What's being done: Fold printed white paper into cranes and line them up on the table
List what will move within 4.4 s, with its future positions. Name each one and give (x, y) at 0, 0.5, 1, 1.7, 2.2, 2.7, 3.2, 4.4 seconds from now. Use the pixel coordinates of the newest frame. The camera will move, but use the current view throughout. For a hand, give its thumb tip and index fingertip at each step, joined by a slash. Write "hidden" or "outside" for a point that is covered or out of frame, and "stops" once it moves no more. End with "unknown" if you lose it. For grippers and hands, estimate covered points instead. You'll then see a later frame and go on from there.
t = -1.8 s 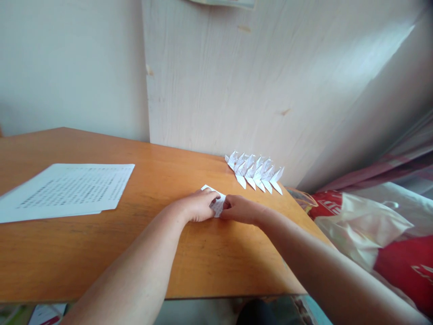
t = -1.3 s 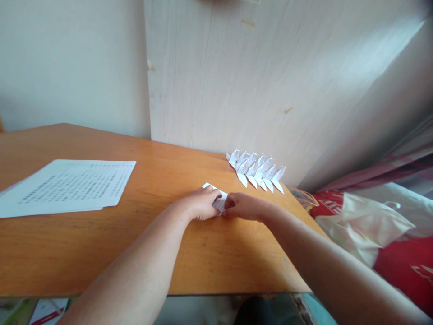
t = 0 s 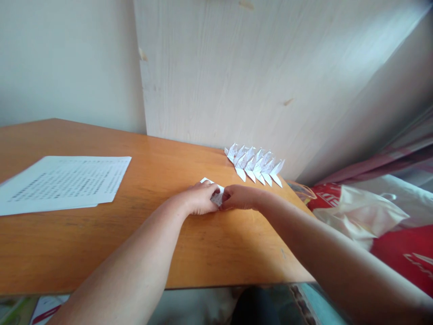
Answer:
right hand: (225, 211)/(229, 209) (230, 210)/(233, 208) (240, 208)/(242, 206) (255, 206)/(259, 205) (257, 206)/(259, 204) (253, 201)/(251, 199) (227, 209)/(228, 207) (241, 205)/(235, 203)

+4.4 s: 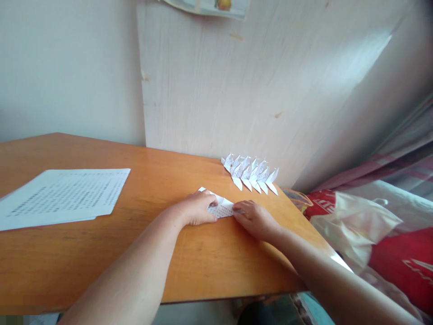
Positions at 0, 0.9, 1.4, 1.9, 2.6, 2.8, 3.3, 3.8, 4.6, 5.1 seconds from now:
folded printed white paper: (219, 206) (230, 217) (230, 215) (229, 216) (229, 216) (232, 218) (235, 202) (227, 192) (223, 205) (225, 210)
left hand: (215, 218)/(217, 212) (216, 204)/(215, 205) (230, 221)/(223, 207) (222, 225)/(224, 208) (214, 223)/(224, 210) (214, 222)/(223, 211) (230, 221)/(231, 199) (225, 199)/(227, 190) (211, 206)/(214, 204) (213, 215)/(219, 210)
right hand: (238, 214)/(233, 212) (248, 194)/(242, 190) (246, 194)/(241, 187) (242, 202)/(236, 189) (242, 197)/(241, 187) (243, 197)/(241, 189) (247, 193)/(245, 185) (256, 182)/(247, 182) (240, 208)/(234, 205) (247, 216)/(236, 213)

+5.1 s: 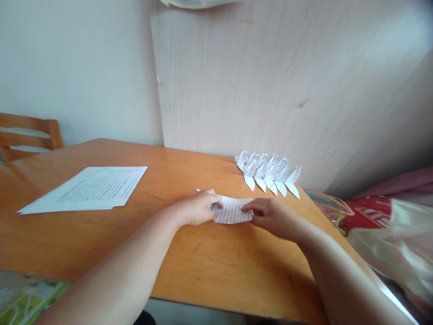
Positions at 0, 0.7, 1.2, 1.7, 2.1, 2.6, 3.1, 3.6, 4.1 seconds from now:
left hand: (216, 215)/(223, 211) (213, 217)/(220, 212) (214, 224)/(220, 213) (217, 218)/(218, 217) (222, 220)/(220, 214) (221, 222)/(220, 213) stops
right hand: (253, 219)/(240, 215) (253, 231)/(238, 225) (245, 218)/(242, 217) (237, 206)/(240, 202) (237, 207)/(240, 202) (237, 209)/(239, 207) stops

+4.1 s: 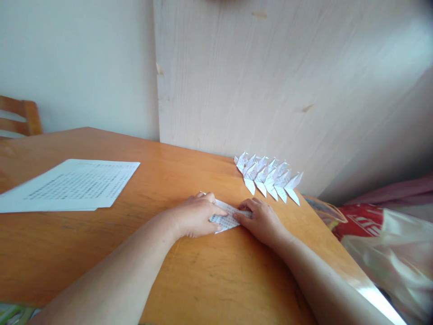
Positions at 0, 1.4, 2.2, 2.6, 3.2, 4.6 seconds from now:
right hand: (237, 214)/(240, 212) (246, 248)/(239, 217) (244, 255)/(240, 218) (243, 261)/(240, 218) (241, 265)/(240, 219) (228, 254)/(225, 224)

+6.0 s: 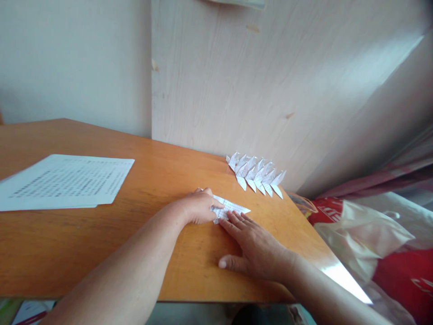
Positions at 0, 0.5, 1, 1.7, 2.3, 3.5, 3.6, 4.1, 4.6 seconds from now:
left hand: (218, 216)/(227, 210) (219, 217)/(225, 213) (221, 217)/(223, 215) (221, 216)/(223, 214) (222, 224)/(223, 214) (219, 222)/(225, 208) stops
right hand: (223, 271)/(220, 220) (227, 272)/(218, 226) (226, 221)/(225, 220) (221, 224)/(226, 222) (226, 222)/(226, 217) (243, 216)/(246, 213) (246, 215)/(249, 213) (252, 213)/(254, 211) (255, 213)/(255, 211)

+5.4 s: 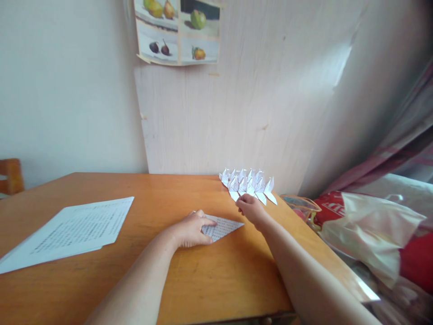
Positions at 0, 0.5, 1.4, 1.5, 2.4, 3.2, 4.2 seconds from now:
folded printed white paper: (219, 227) (220, 228) (213, 227) (212, 228) (214, 229) (214, 232) (219, 198)
left hand: (213, 243)/(218, 226) (212, 236)/(216, 219) (198, 218)/(196, 212) (198, 218)/(196, 213) (198, 222)/(201, 216) (204, 217)/(202, 215) (213, 209)/(210, 210)
right hand: (239, 204)/(238, 206) (232, 217)/(232, 217) (228, 225)/(229, 223) (228, 225)/(229, 222) (227, 225)/(228, 222) (227, 223)/(229, 221) (231, 201)/(233, 198)

